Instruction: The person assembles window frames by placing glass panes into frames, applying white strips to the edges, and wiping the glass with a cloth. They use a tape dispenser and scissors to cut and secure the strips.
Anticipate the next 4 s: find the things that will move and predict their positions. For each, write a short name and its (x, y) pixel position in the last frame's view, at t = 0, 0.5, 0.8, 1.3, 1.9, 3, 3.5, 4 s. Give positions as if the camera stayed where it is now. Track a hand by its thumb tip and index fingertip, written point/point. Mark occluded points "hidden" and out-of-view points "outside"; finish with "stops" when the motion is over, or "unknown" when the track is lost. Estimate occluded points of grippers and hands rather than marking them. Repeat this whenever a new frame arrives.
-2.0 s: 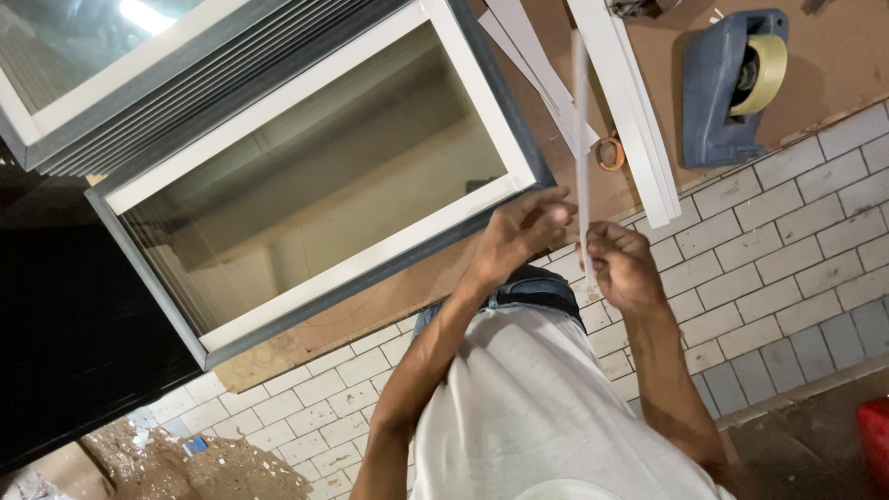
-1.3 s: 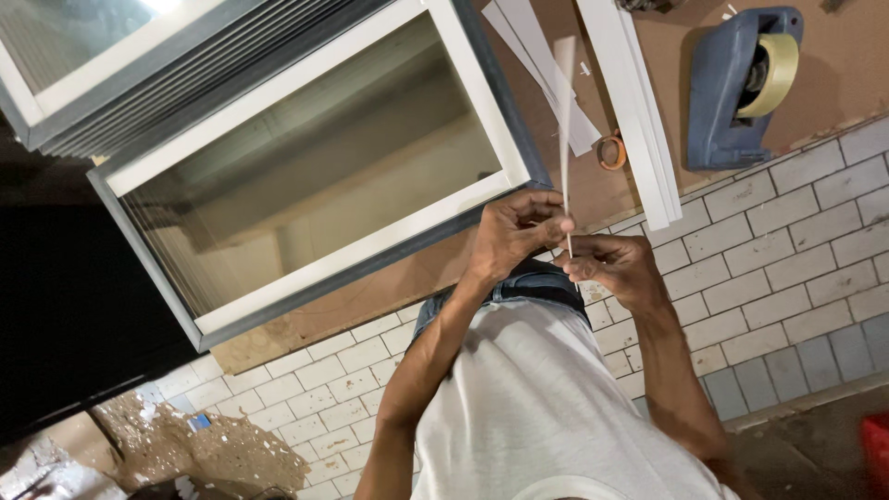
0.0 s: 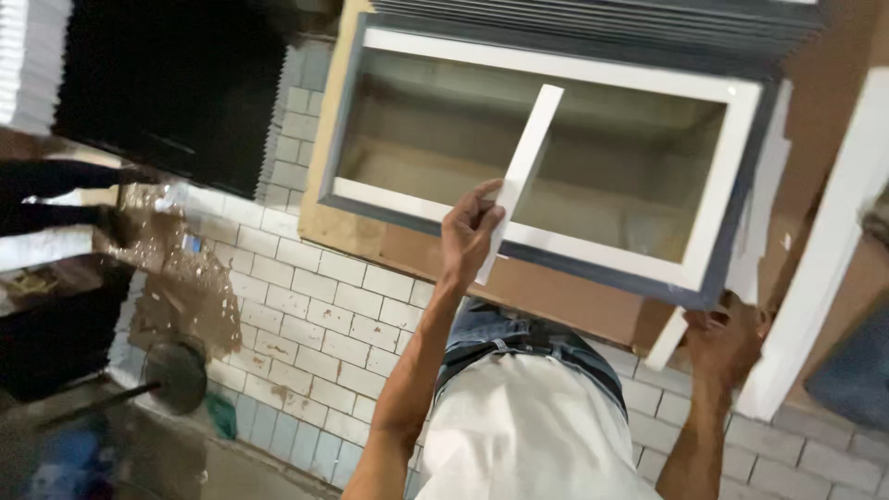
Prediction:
short white strip: (520, 181) (406, 143) (394, 167) (346, 156) (355, 121) stops
short white strip: (674, 331) (666, 323) (660, 317) stops
left hand: (500, 210)/(496, 183) (404, 165)/(403, 147) (408, 188)/(419, 187) (348, 170)/(380, 188) (345, 200)/(350, 212) (344, 204)/(346, 181) (381, 189)/(385, 184) (545, 285)/(554, 284)
right hand: (693, 305)/(719, 294) (586, 201)/(595, 183) (408, 136)/(417, 122) (365, 129)/(371, 137) (394, 77)/(401, 89) (442, 99)/(457, 84) (886, 426)/outside (833, 396)/(834, 392)

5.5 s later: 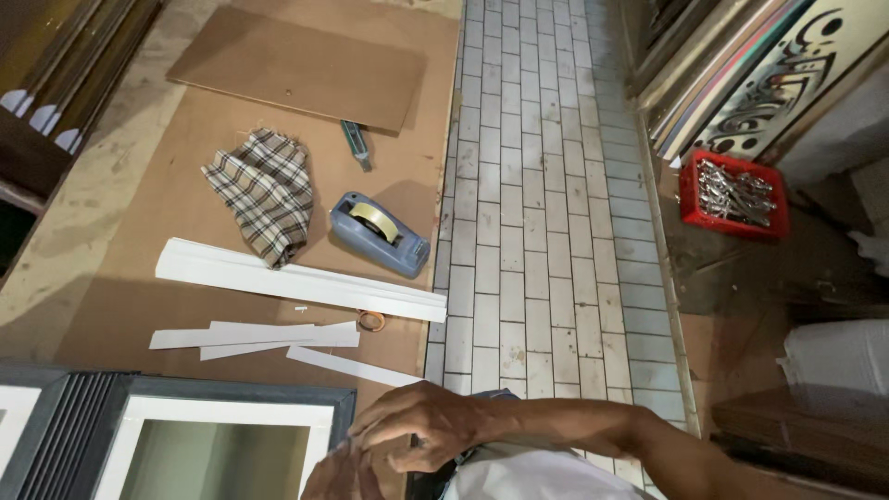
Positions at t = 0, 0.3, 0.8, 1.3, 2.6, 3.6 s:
left hand: (359, 437)/(350, 433) outside outside outside outside outside
right hand: (395, 459)/(370, 445) outside/(299, 486) outside outside outside outside

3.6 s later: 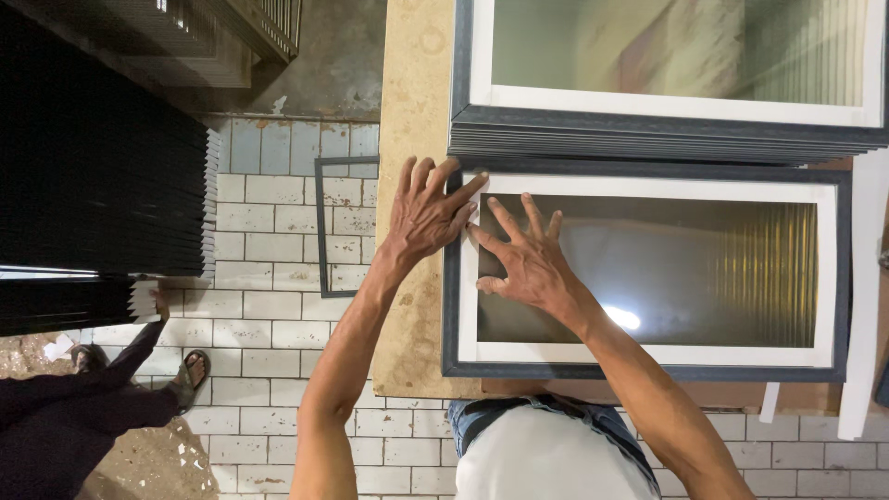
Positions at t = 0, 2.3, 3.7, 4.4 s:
left hand: (474, 205)/(482, 176) (460, 154)/(440, 161) (553, 358)/(552, 349) (620, 367)/(622, 355)

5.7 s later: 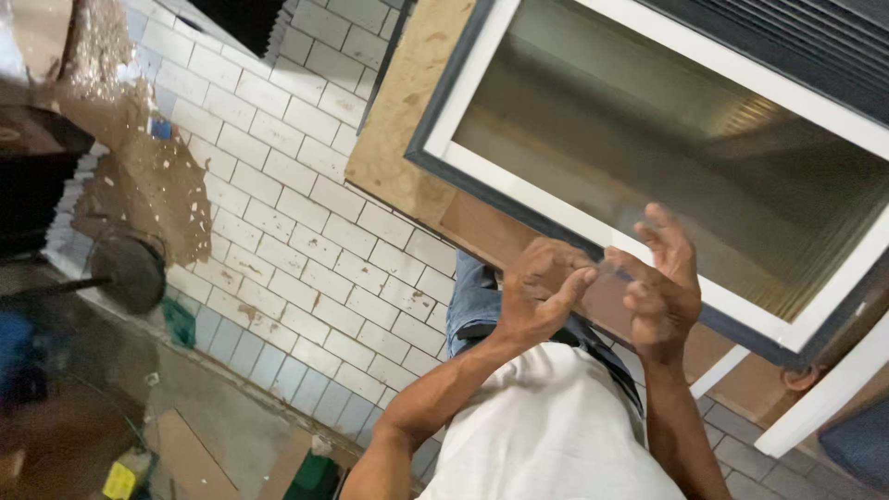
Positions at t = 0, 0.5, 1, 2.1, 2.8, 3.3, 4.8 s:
gray frame with glass and white border: (667, 146) (667, 146) (667, 146) (667, 146) (667, 146) (667, 146) (650, 156)
left hand: (588, 272)/(584, 266) (426, 160)/(397, 138) (444, 150)/(399, 117) (441, 163)/(452, 168) (388, 194)/(390, 191) (378, 195)/(378, 188) (419, 122)/(405, 105)
right hand: (636, 280)/(632, 241) (479, 162)/(455, 141) (486, 168)/(461, 143) (484, 159)/(450, 154) (452, 152)/(457, 146) (437, 166)/(449, 148) (779, 307)/(810, 305)

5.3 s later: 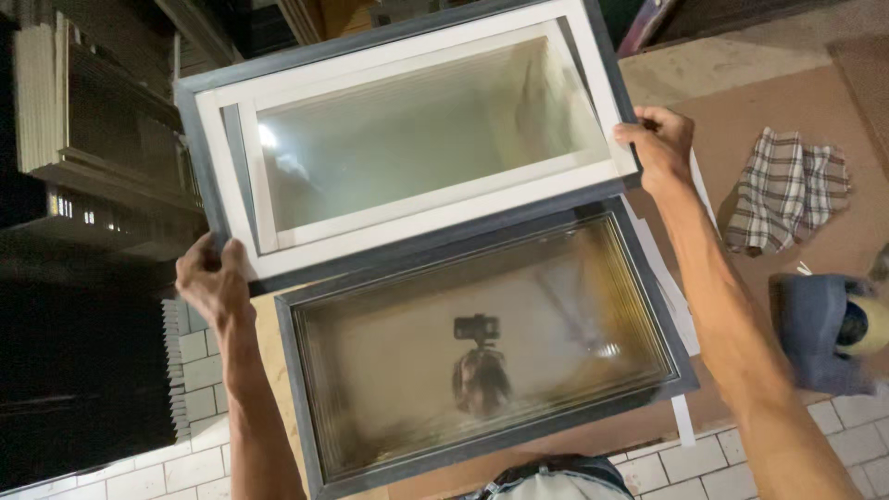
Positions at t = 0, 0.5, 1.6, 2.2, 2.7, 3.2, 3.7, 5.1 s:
short white strip: (226, 183) (246, 161) (259, 198) stops
gray frame with glass and white border: (410, 136) (417, 119) (429, 188) stops
plaid cloth: (785, 190) (785, 190) (785, 190) (696, 248) (589, 269) (334, 422) (340, 451) (368, 335)
left hand: (234, 254)/(221, 248) (255, 232)/(239, 213) (273, 362)/(243, 352) (294, 388)/(298, 399) (304, 386)/(298, 381) (269, 411)/(288, 381) (260, 421)/(286, 378) (302, 397)/(293, 381)
right hand: (617, 132)/(623, 113) (599, 137)/(600, 112) (747, 238)/(763, 212) (689, 313)/(684, 291) (556, 337)/(551, 270) (363, 477)/(330, 428) (359, 492)/(328, 461) (413, 361)/(391, 325)

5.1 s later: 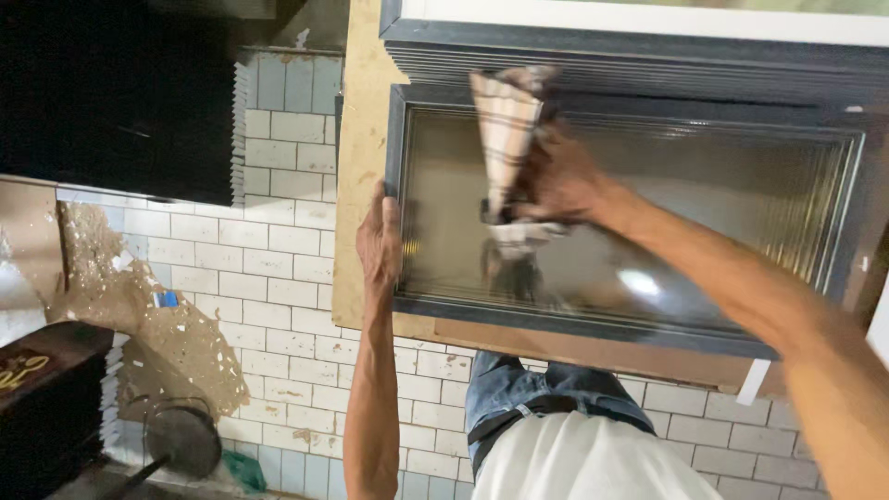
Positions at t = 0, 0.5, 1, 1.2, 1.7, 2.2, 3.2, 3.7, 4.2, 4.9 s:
plaid cloth: (517, 156) (544, 320) outside outside outside outside hidden hidden hidden hidden
bundle of long white strips: outside outside outside outside outside outside (542, 335) (552, 338) (552, 335) (573, 340)
left hand: (388, 201)/(378, 183) (361, 199)/(359, 173) (374, 210)/(343, 191) (450, 264)/(434, 246) (615, 338)/(630, 329) (804, 416)/(817, 371) (411, 307)/(377, 298) (501, 337)/(498, 333) (534, 339)/(541, 322) (457, 314)/(449, 315)
right hand: (511, 213)/(501, 165) (498, 374)/(499, 312) outside (842, 297)/outside (821, 314)/(870, 315) outside (657, 364)/(665, 337) (662, 370)/(678, 350) (669, 362)/(677, 345) (800, 369)/(796, 345)

